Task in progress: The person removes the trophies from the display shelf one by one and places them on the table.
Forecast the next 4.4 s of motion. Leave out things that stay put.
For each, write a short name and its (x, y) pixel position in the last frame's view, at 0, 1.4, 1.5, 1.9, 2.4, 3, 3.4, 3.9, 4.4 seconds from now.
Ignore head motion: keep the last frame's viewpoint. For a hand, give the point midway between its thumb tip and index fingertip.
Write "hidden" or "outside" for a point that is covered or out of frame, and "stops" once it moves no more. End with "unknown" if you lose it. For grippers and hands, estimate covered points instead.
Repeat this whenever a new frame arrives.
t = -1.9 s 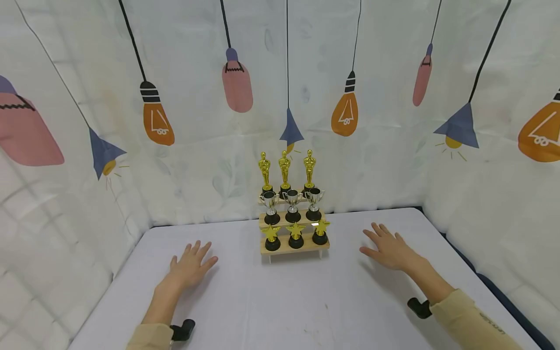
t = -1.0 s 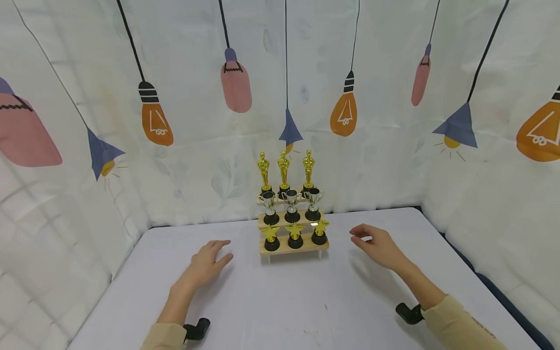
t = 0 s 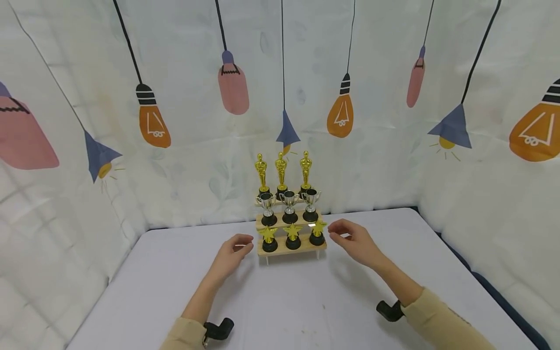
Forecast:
right hand: (321, 235) (316, 231) (315, 230) (311, 230) (310, 233) (308, 236) (308, 237) (310, 237) (304, 236)

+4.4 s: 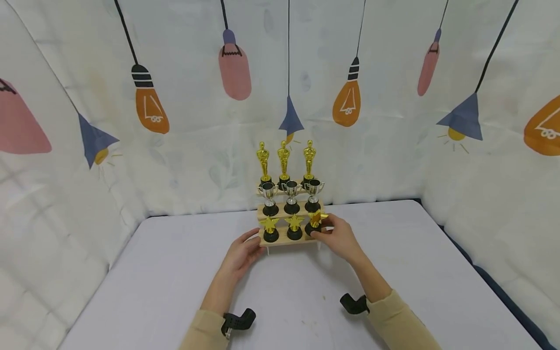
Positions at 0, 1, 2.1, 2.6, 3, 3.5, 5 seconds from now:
gold star trophy: (315, 224) (296, 234) (276, 255) (272, 257) (273, 265) stops
right hand: (306, 228) (288, 240) (267, 262) (262, 264) (264, 271) (269, 273) (289, 231)

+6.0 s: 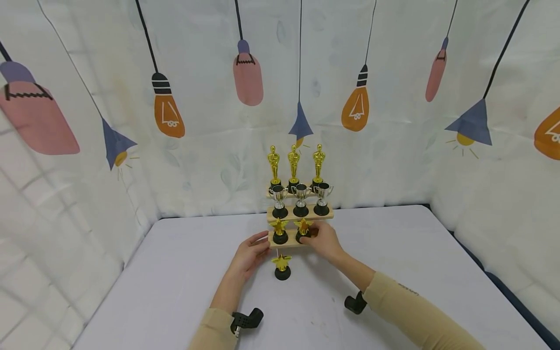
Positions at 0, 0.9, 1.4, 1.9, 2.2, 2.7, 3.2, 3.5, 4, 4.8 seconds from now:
gold star trophy: (303, 230) (302, 237) (299, 249) (304, 253) (305, 258) (305, 263) stops
right hand: (295, 237) (293, 243) (290, 256) (293, 258) (294, 263) (294, 266) (293, 269) (294, 270) (302, 267) (293, 240)

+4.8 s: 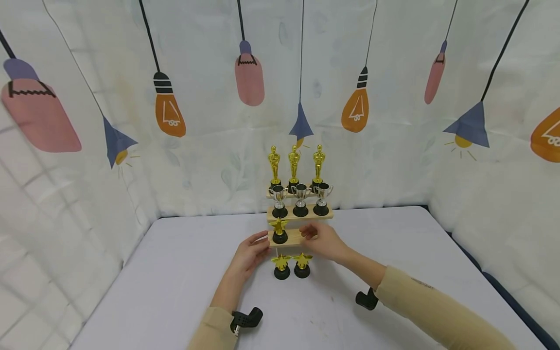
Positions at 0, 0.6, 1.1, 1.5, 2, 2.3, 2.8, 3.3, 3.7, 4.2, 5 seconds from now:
gold star trophy: (279, 231) (279, 231) (279, 231) (280, 231) (285, 231) (286, 232) (290, 232) (294, 230) (298, 229) (307, 231) (319, 242)
right hand: (293, 240) (277, 235) (271, 235) (271, 238) (276, 237) (275, 235) (279, 233) (284, 232) (288, 233) (296, 235) (309, 246)

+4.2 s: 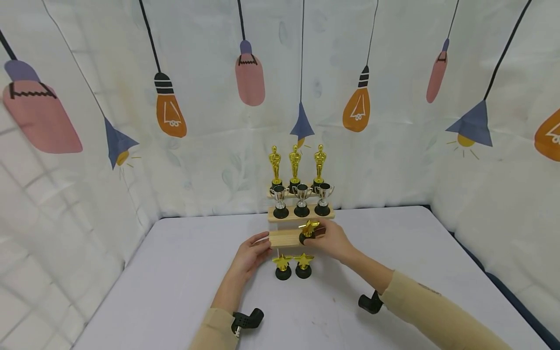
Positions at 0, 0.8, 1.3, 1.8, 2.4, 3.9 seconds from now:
gold star trophy: (308, 231) (321, 243) (325, 246) (327, 254) (325, 262) (326, 262)
right hand: (297, 235) (310, 247) (315, 251) (316, 260) (315, 267) (336, 232)

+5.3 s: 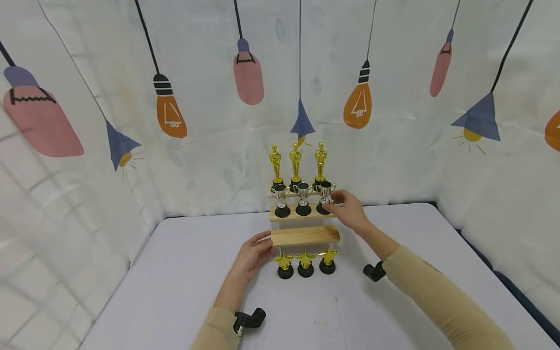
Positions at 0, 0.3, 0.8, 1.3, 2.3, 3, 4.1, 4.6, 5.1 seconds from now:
silver cup trophy: (325, 198) (325, 198) (325, 199) (325, 199) (317, 211) (303, 230) (296, 245) (288, 260) (283, 280)
right hand: (320, 201) (317, 203) (315, 205) (316, 207) (307, 218) (293, 238) (287, 254) (277, 270) (273, 290)

